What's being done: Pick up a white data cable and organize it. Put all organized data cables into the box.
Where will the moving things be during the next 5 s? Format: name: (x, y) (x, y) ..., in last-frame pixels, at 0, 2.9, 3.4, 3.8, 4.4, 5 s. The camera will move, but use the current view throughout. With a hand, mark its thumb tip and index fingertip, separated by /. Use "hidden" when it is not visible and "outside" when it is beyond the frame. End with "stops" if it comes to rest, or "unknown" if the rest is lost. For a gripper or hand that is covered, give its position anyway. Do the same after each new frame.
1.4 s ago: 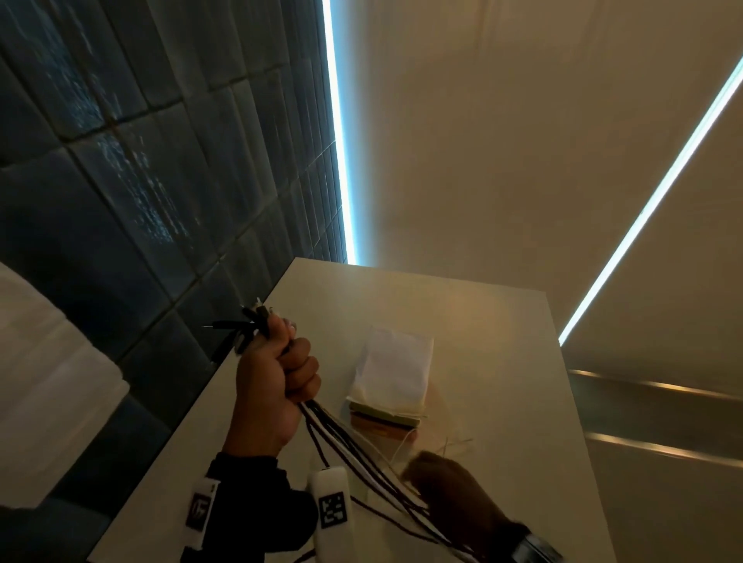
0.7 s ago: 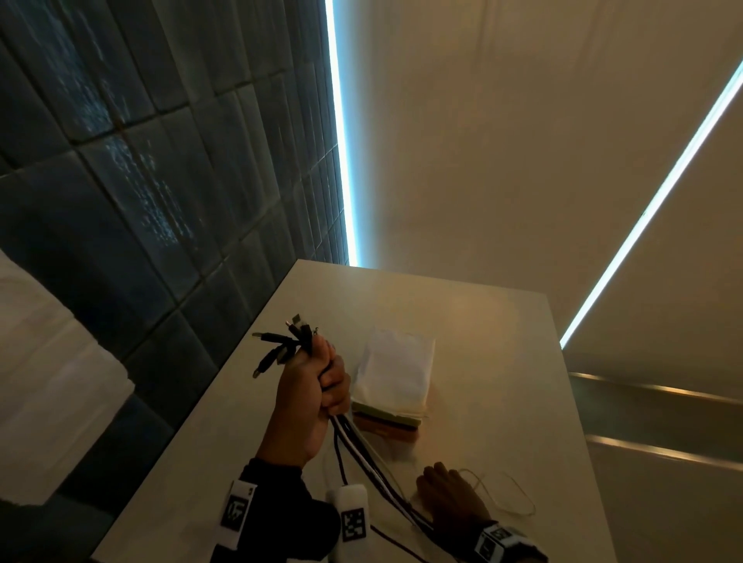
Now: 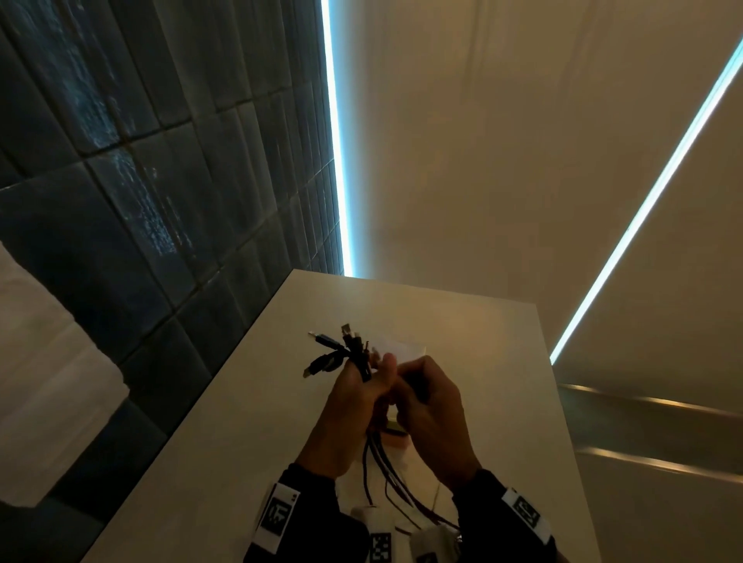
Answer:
bundle of black and white data cables: (369, 395) hidden (436, 358) (379, 380) (458, 425) (433, 409)

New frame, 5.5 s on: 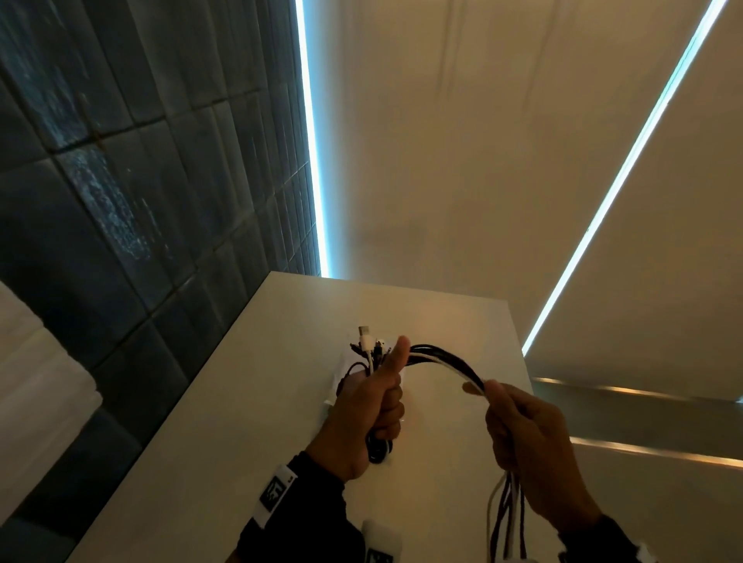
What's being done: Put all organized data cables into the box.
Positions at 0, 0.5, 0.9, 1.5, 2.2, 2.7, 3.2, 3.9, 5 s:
bundle of black and white data cables: (383, 389) (395, 395) (365, 359) (375, 345) (374, 406) (399, 404) (394, 404) (378, 377) (364, 353)
left hand: (410, 345)/(370, 383) (414, 345)/(432, 380) (345, 281)/(357, 323) (377, 282)/(373, 321) (409, 354)/(393, 388) (445, 411)/(440, 398) (435, 384)/(429, 400) (400, 339)/(400, 372) (367, 304)/(374, 327)
right hand: (490, 383)/(467, 389) (396, 432)/(393, 406) (428, 422)/(418, 444) (423, 396)/(409, 439) (488, 377)/(500, 402) (429, 332)/(440, 354) (419, 330)/(431, 352) (404, 367)/(392, 341) (404, 405)/(397, 449)

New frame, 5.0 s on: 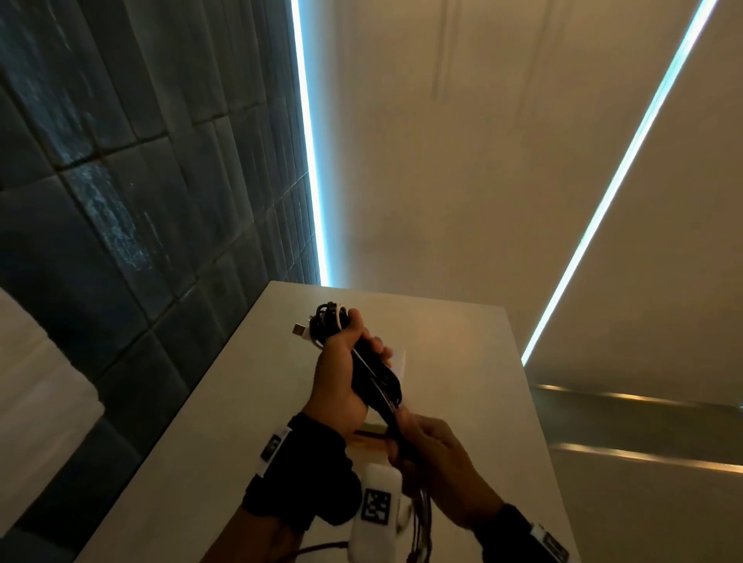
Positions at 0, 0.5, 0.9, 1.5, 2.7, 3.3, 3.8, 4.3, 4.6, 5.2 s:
bundle of black and white data cables: (360, 360) (329, 378) (350, 417) (387, 421) (390, 408) (372, 382) (334, 368) (364, 406) (358, 416) (374, 427)
left hand: (362, 312)/(370, 334) (341, 317)/(338, 347) (395, 398)/(377, 408) (428, 422)/(428, 407) (418, 358)/(431, 387) (393, 352)/(407, 361) (359, 348)/(351, 363) (397, 396)/(387, 390) (391, 422)/(384, 415) (412, 424)/(415, 414)
right hand: (399, 410)/(393, 454) (405, 477)/(436, 504) (450, 400)/(486, 420) (414, 354)/(441, 375) (421, 354)/(420, 363) (400, 377)/(407, 351) (397, 393)/(381, 430) (380, 481)/(407, 500) (421, 412)/(445, 430) (407, 374)/(420, 396)

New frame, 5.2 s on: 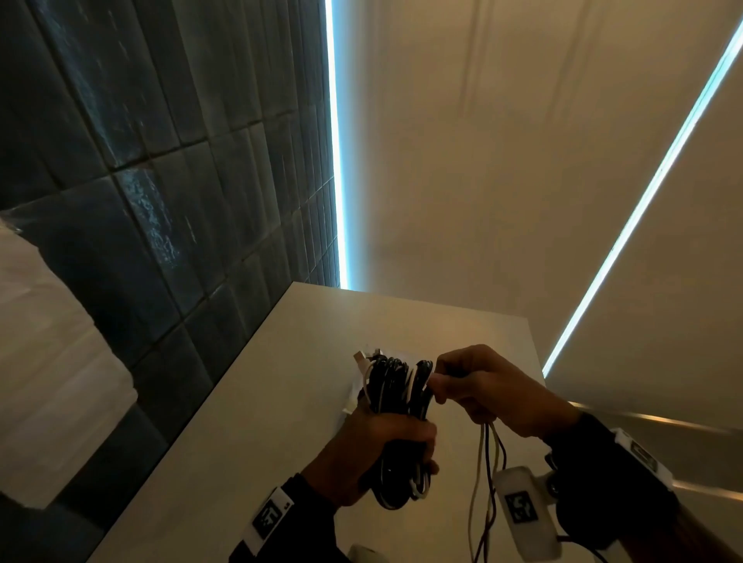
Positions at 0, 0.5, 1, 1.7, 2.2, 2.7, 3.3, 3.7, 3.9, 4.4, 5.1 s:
bundle of black and white data cables: (397, 427) (366, 419) (381, 415) (323, 370) (342, 357) (356, 401) (380, 439) (384, 463) (367, 440) (360, 422) (354, 415)
left hand: (435, 427)/(437, 417) (411, 412)/(400, 415) (421, 386)/(406, 405) (344, 347)/(331, 364) (369, 345)/(362, 356) (392, 386)/(376, 383) (413, 449)/(424, 435) (428, 471)/(428, 450) (404, 440)/(401, 434) (381, 388)/(375, 416) (377, 383)/(379, 398)
right hand: (431, 378)/(443, 400) (450, 381)/(447, 416) (436, 365)/(419, 354) (380, 434)/(376, 447) (385, 404)/(360, 436) (395, 455)/(421, 489) (424, 397)/(440, 398) (434, 393)/(453, 401) (444, 373)/(455, 401) (458, 386)/(445, 406) (365, 427)/(358, 397)

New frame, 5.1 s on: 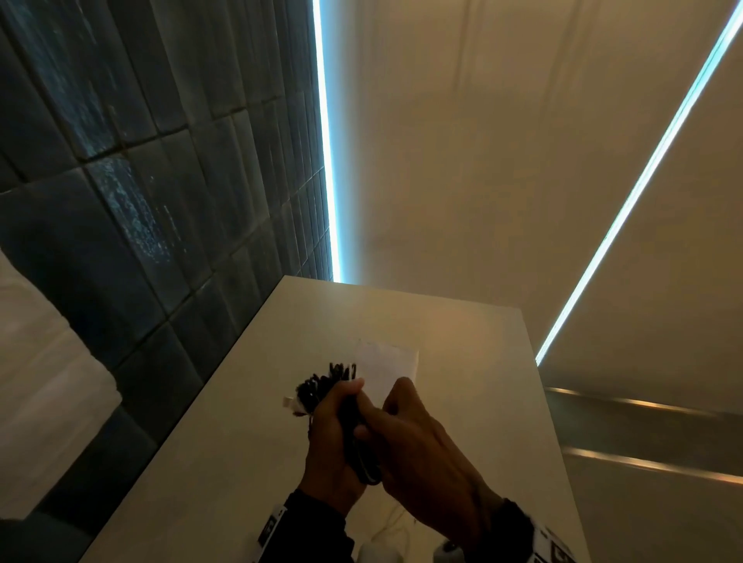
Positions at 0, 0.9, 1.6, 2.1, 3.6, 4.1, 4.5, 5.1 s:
bundle of black and white data cables: (345, 418) (342, 412) (360, 417) (382, 438) (343, 414) (353, 424) (319, 401) (372, 431)
left hand: (369, 383)/(371, 398) (363, 381)/(387, 374) (392, 414)/(382, 415) (416, 446)/(413, 426) (377, 409)/(358, 414) (370, 386)/(390, 378) (349, 376)/(335, 379) (409, 438)/(408, 405)
right hand: (357, 431)/(349, 399) (379, 462)/(374, 457) (388, 499)/(396, 490) (415, 410)/(422, 431) (439, 389)/(431, 399) (377, 410)/(365, 414) (387, 433)/(379, 439) (401, 419)/(412, 422)

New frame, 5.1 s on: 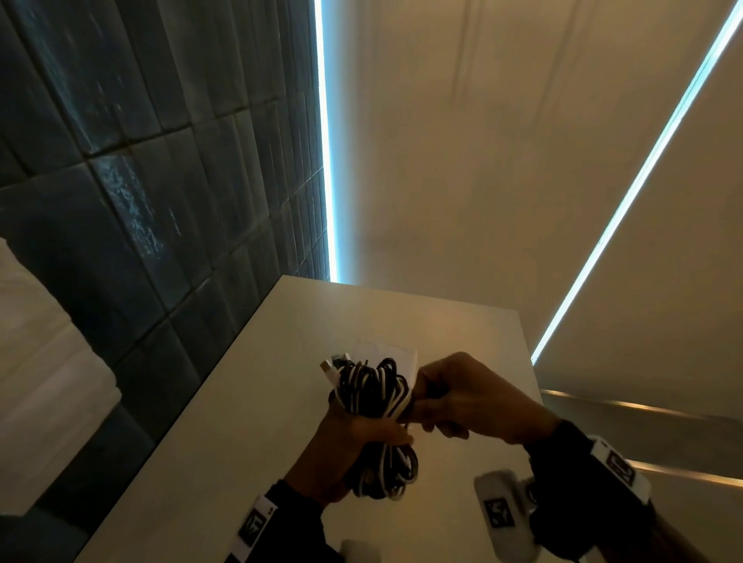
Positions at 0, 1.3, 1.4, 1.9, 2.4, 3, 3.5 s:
bundle of black and white data cables: (376, 426) (380, 451) (374, 453) (285, 471) (276, 479) (299, 483) (329, 530)
orange-brown box drawer: (377, 438) (377, 438) (377, 438) (377, 438) (353, 423) (343, 445) (343, 445)
left hand: (413, 433)/(412, 401) (417, 499)/(420, 455) (397, 495)/(405, 471) (304, 498)/(295, 488) (294, 509)/(297, 479) (298, 513)/(307, 489) (325, 527)/(345, 506)
right hand: (405, 414)/(416, 418) (352, 434)/(368, 400) (348, 455)/(357, 405) (364, 461)/(362, 464) (354, 454)/(356, 456) (340, 520)/(334, 545) (324, 490)/(310, 485)

